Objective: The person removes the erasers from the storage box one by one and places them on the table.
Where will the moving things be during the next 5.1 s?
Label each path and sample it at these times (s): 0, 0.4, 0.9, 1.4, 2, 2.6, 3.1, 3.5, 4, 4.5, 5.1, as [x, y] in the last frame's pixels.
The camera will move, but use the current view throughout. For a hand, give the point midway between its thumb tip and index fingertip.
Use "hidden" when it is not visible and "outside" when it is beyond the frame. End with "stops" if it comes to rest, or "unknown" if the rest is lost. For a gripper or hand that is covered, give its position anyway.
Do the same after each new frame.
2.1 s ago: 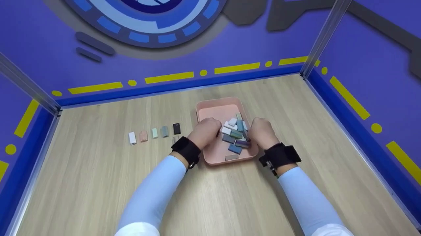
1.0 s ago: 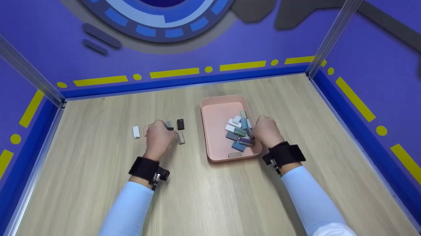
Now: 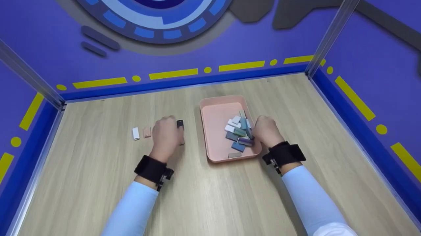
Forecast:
teal green eraser: [239, 132] [239, 132] hidden hidden hidden [180, 113] hidden hidden hidden [157, 143] [157, 143]
left hand: [182, 129] [223, 121] [242, 132] [240, 136] [229, 132] [181, 120] [162, 138] [161, 142] [161, 141] [200, 125] [234, 139]

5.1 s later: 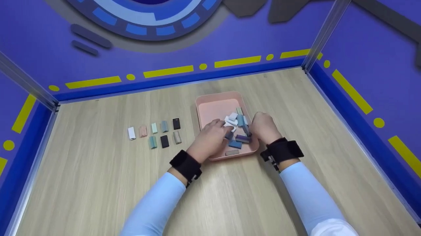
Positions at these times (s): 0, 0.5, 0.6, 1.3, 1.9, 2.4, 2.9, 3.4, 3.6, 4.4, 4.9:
slate grey eraser: [229, 136] [229, 135] [228, 134] [221, 140] [174, 125] [141, 137] [142, 142] [141, 145] stops
left hand: [231, 136] [231, 142] [229, 142] [224, 141] [181, 126] [145, 139] [144, 146] [151, 131] [171, 120] [236, 131] [237, 136]

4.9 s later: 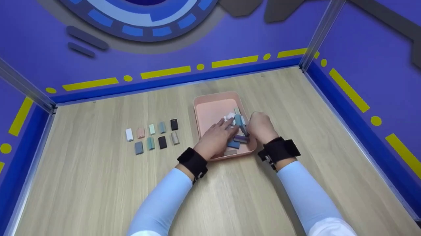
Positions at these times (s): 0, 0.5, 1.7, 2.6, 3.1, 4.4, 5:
left hand: [235, 136] [230, 140] [170, 122] [132, 151] [132, 147] [200, 137] [200, 136]

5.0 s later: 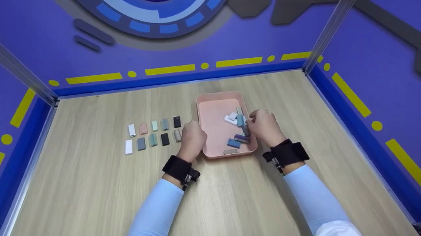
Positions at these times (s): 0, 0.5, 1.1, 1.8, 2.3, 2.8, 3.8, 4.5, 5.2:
purple eraser: [241, 138] [239, 137] [239, 136] [267, 104] [264, 111] stops
right hand: [250, 125] [239, 138] [239, 140] [268, 106] [266, 112] [266, 112] [234, 143] [234, 145] [233, 147]

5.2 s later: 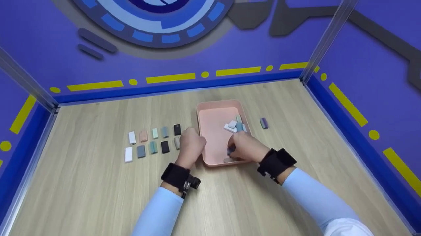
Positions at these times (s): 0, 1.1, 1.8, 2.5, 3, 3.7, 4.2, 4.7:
blue eraser: [230, 150] [272, 109] [274, 120] stops
right hand: [233, 155] [272, 110] [275, 122] [273, 115] [231, 138] [227, 159] stops

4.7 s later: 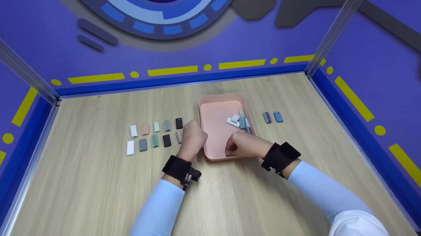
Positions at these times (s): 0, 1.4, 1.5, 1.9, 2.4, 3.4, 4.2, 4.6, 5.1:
beige eraser: [230, 153] [289, 112] [288, 112] [288, 115] [289, 116] [290, 116] [290, 116] [290, 116] hidden
pale green eraser: [240, 137] [240, 137] [240, 137] [240, 137] [240, 137] hidden [238, 139] [238, 133] [263, 101]
right hand: [231, 155] [291, 114] [290, 115] [290, 115] [292, 113] [235, 139] [240, 143] [235, 138] [263, 104]

